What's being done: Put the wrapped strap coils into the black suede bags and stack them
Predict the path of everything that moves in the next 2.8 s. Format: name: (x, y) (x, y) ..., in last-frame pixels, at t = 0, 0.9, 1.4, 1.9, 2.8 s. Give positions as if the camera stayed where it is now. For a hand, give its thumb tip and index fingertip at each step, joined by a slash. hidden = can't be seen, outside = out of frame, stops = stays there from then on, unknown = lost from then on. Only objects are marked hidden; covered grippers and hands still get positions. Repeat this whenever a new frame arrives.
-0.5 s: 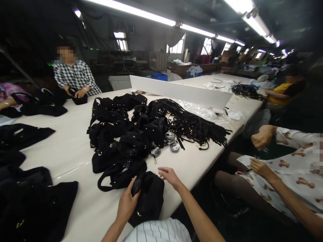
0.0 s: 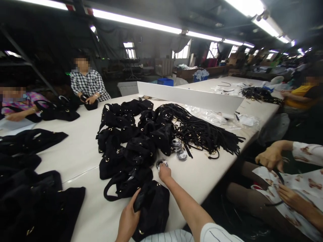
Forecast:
black suede bag: (152, 209) (160, 216) (157, 210) (161, 213) (159, 208)
wrapped strap coil: (161, 164) (167, 213) hidden hidden hidden
left hand: (138, 206)/(140, 189) (146, 216)/(151, 192) (153, 224)/(162, 201) (149, 212)/(151, 189) (160, 212)/(157, 191)
right hand: (160, 173)/(159, 165) (164, 222)/(164, 219) unknown

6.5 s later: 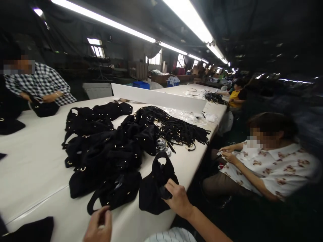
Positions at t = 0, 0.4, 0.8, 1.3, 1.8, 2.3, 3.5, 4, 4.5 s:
black suede bag: (157, 188) (155, 206) (154, 203) (156, 199) (161, 193) (167, 195) (154, 197) (152, 193) (150, 197)
left hand: (120, 208)/(117, 202) (152, 202)/(148, 198) (152, 203)/(148, 200) (155, 206)/(154, 199) (143, 210)/(141, 204) (154, 226)/(154, 195) unknown
right hand: (165, 194)/(165, 195) (162, 225)/(152, 221) (159, 208)/(163, 202) unknown

